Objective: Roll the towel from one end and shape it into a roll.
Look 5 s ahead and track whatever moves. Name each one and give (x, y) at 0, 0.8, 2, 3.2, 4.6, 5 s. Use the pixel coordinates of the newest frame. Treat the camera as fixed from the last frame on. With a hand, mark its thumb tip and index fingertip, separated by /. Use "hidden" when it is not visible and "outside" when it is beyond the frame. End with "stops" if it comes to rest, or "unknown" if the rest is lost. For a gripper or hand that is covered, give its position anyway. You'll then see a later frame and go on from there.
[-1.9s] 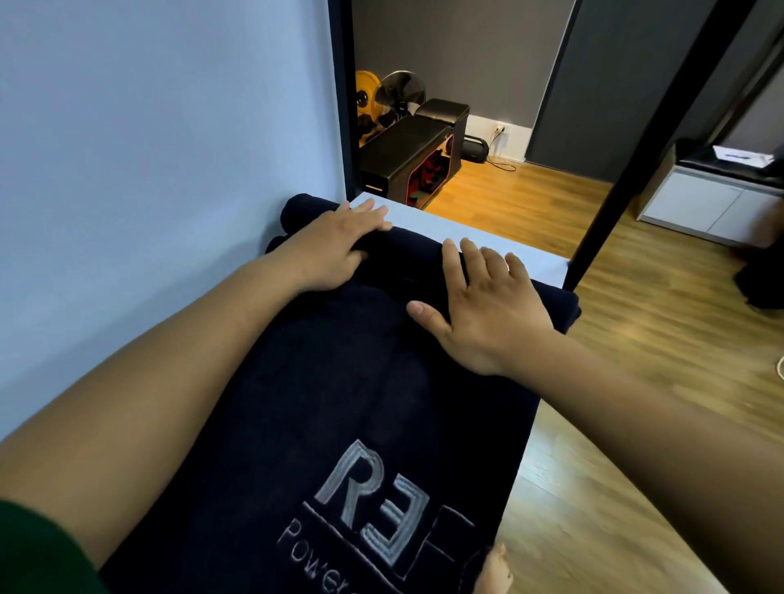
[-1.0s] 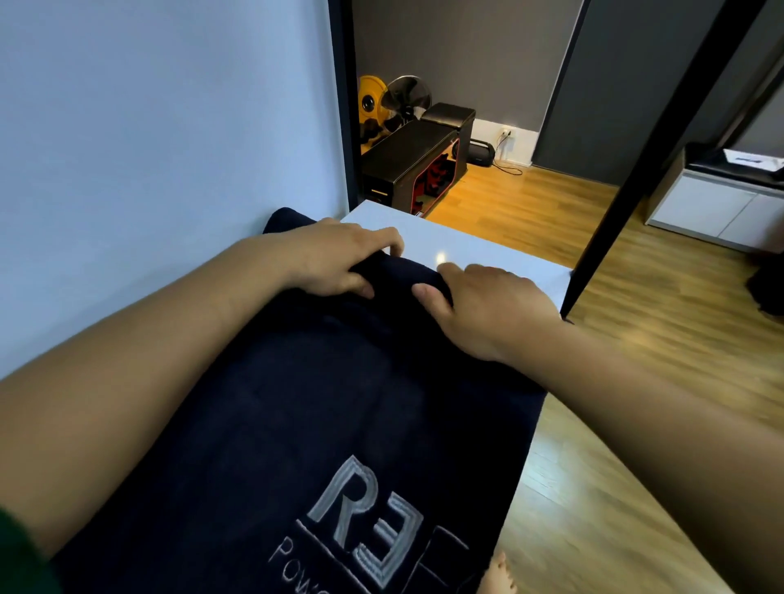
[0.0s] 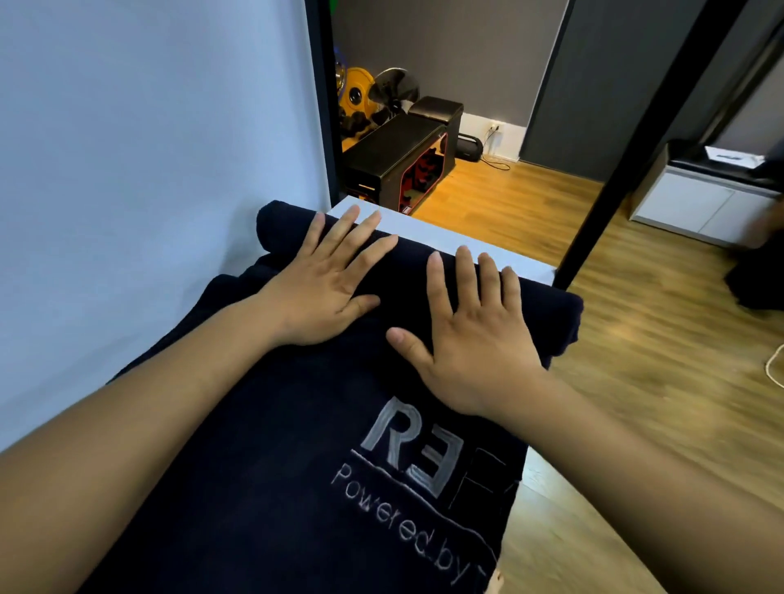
navy towel with white logo: (349, 392) (322, 420) (345, 403) (378, 386) (362, 363) (344, 369)
left hand: (377, 299)/(391, 238) (365, 329)/(373, 255) (372, 296)/(386, 247) (393, 289)/(404, 242) (357, 272)/(373, 213) (342, 301)/(363, 228)
right hand: (394, 328)/(435, 257) (390, 301)/(424, 266) (437, 329)/(459, 274) (398, 325)/(436, 253) (392, 292)/(430, 228) (330, 379)/(373, 284)

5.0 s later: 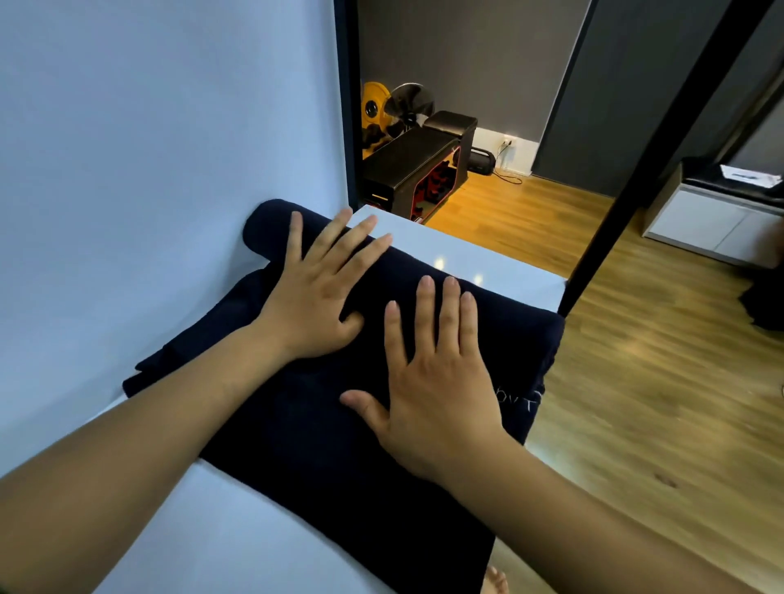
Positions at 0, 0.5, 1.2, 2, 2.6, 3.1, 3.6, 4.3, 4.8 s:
navy towel with white logo: (361, 367) (375, 369) (363, 372) (402, 349) (396, 356) (390, 354) (403, 308) (391, 317) (400, 321)
left hand: (360, 304)/(383, 235) (368, 300)/(340, 204) (362, 327)/(293, 284) (421, 289)/(419, 230) (366, 365)/(382, 299) (357, 329)/(381, 251) (369, 290)/(388, 229) (388, 222)/(385, 221) (389, 249)/(362, 275)
right hand: (349, 375)/(392, 288) (436, 339)/(443, 248) (440, 324)/(445, 241) (460, 318)/(461, 237) (431, 398)/(443, 331) (404, 362)/(424, 264) (424, 309)/(441, 237) (405, 314)/(440, 262) (433, 327)/(422, 246)

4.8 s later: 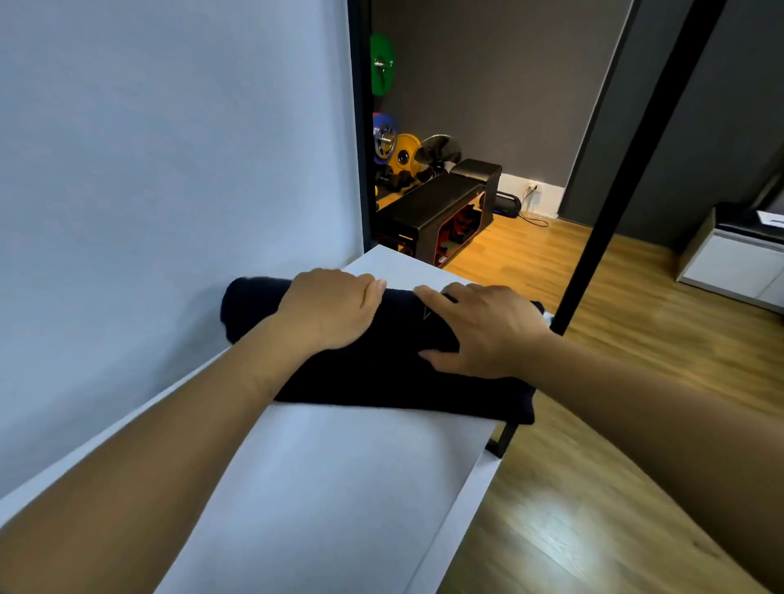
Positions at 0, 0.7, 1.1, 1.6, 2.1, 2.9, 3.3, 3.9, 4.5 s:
navy towel with white logo: (390, 343) (440, 438) (419, 486) outside outside hidden hidden hidden hidden
left hand: (382, 282)/(360, 303) (433, 444)/(388, 338) (408, 475)/(332, 393) outside/(270, 533) outside unknown
right hand: (417, 350)/(412, 280) (442, 387)/(413, 305) (380, 399)/(375, 385) (205, 493)/(218, 418) outside unknown

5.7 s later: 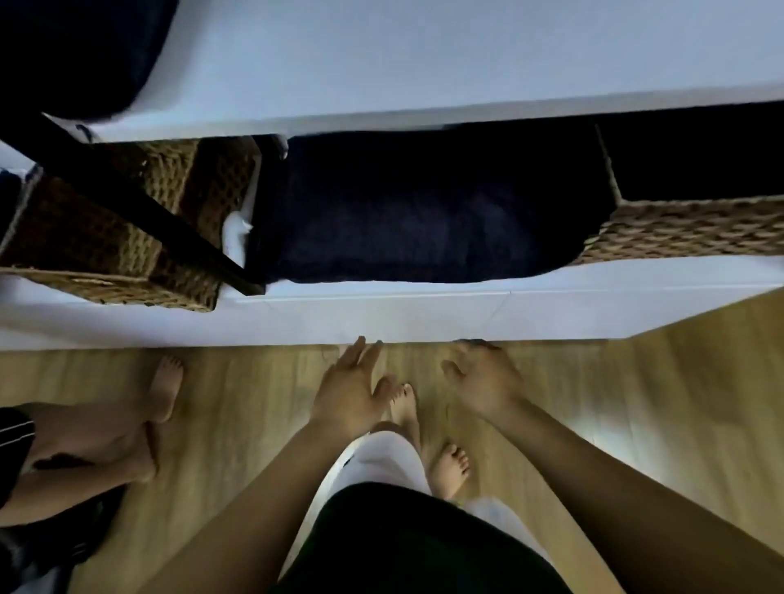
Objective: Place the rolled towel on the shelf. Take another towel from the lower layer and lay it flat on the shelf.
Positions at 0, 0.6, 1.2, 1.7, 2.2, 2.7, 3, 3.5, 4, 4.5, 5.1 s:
navy towel with white logo: (429, 206) (429, 206) (418, 196) (419, 202) (426, 205) (442, 228) (458, 253) (630, 73) (560, 114) (539, 100) (538, 120)
left hand: (394, 370)/(378, 336) (351, 265)/(354, 268) (312, 227)/(313, 231) (337, 236)/(339, 253) (294, 204)/(311, 206) (241, 218)/(258, 213) (157, 190)/(177, 189) outside outside outside outside
right hand: (446, 360)/(446, 347) (458, 265)/(455, 267) (510, 225)/(506, 232) (517, 211)/(503, 214) (554, 221)/(534, 222) (661, 220)/(654, 217) outside unknown

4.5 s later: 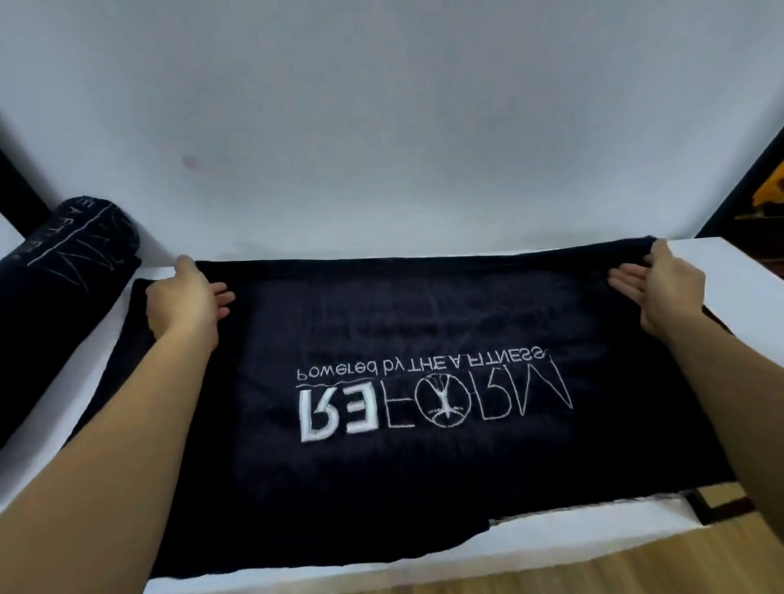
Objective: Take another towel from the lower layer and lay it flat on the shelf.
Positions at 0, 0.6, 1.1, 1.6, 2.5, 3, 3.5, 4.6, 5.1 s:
navy towel with white logo: (423, 386) (426, 393) (423, 382) (424, 382) (441, 372) (431, 360) (441, 359) (454, 353) (430, 364)
left hand: (190, 266)/(214, 283) (254, 284)/(249, 280) (150, 299)/(151, 294) (169, 236)/(183, 244) (193, 264)/(170, 255) (347, 291)/(323, 269) (354, 343)/(331, 307) (271, 310)/(246, 287) (341, 284)/(322, 258)
right hand: (643, 244)/(631, 256) (581, 278)/(583, 259) (638, 261)/(643, 260) (666, 235)/(663, 245) (643, 251)/(652, 254) (592, 289)/(583, 269) (671, 361)/(663, 327) (527, 386)/(514, 338) (515, 384)/(509, 336)

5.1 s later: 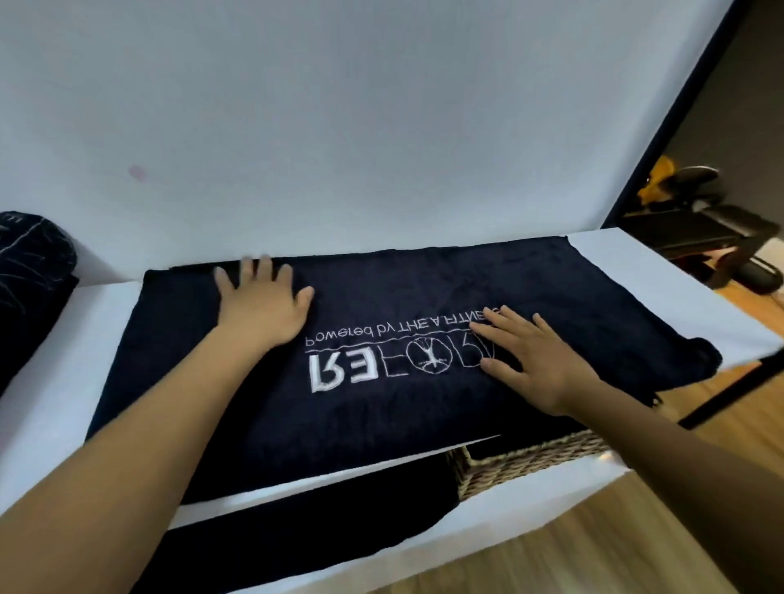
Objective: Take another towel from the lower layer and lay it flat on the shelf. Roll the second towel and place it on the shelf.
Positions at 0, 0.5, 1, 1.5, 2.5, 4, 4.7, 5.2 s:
navy towel with white logo: (398, 355) (390, 349) (416, 338) (499, 316) (533, 314) (559, 325) (564, 324) (558, 317)
left hand: (309, 285)/(286, 263) (478, 329)/(477, 299) (562, 318)/(551, 284) (613, 304)/(605, 276) (642, 270)/(642, 258) (609, 233)/(607, 234) (614, 246)/(610, 238) (613, 244)/(622, 245)
right hand: (477, 360)/(467, 321) (621, 357)/(637, 329) (641, 331)/(641, 312) (673, 338)/(670, 313) (726, 326)/(727, 328) (761, 361)/(754, 346) (731, 330)/(750, 339) (729, 335)/(749, 336)

